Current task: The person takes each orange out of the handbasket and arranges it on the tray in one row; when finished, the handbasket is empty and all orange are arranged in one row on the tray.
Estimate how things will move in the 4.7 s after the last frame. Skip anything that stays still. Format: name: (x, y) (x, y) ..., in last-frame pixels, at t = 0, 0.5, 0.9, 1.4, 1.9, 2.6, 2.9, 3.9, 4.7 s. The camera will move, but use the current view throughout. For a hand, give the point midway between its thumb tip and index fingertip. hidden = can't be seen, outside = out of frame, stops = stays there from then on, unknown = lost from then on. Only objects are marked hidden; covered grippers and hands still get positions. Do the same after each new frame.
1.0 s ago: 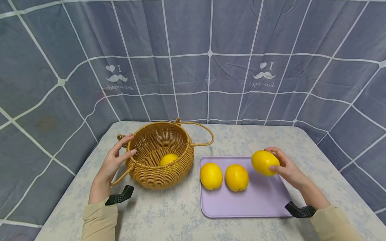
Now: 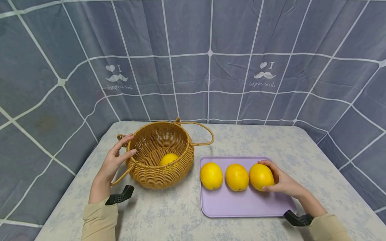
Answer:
yellow orange: (261, 177) (259, 178) (262, 177) (264, 176) (266, 176) (273, 172) stops
right hand: (259, 174) (258, 175) (258, 175) (258, 174) (260, 168) (245, 150) (227, 138) (173, 127) (151, 139)

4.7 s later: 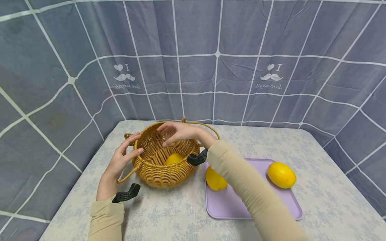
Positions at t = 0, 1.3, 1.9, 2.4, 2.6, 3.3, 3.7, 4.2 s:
yellow orange: (175, 160) (175, 160) (172, 161) (171, 160) (170, 158) (169, 146) (180, 136) (204, 135)
right hand: (158, 138) (165, 160) (167, 163) (167, 161) (165, 160) (164, 144) (177, 131) (202, 131)

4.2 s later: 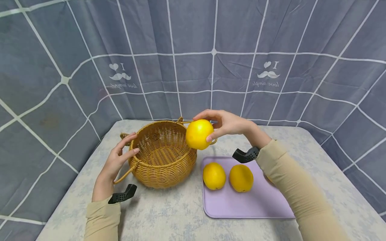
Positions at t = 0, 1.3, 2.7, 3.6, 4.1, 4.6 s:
yellow orange: (278, 172) (278, 172) (278, 172) (265, 177) (261, 176) (260, 176)
yellow orange: (200, 134) (279, 146) (289, 161) (288, 171) (284, 174) (282, 177)
right hand: (198, 130) (281, 142) (292, 156) (293, 165) (286, 167) (283, 169)

